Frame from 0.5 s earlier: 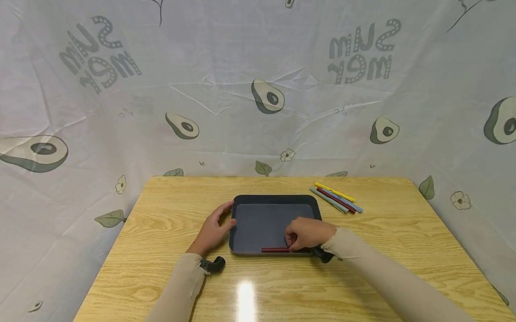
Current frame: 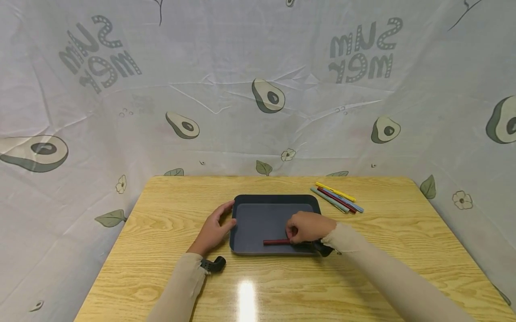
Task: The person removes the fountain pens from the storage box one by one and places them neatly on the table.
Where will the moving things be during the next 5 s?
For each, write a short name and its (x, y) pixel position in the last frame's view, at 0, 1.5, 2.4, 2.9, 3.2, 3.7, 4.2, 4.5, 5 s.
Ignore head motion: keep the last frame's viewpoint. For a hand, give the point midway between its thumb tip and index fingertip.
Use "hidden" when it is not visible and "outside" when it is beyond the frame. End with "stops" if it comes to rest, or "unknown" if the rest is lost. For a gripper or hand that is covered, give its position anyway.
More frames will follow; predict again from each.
red fountain pen: (287, 241) (288, 228) (288, 215) (296, 209) (298, 206) stops
right hand: (296, 241) (307, 231) (305, 216) (314, 210) (317, 208) stops

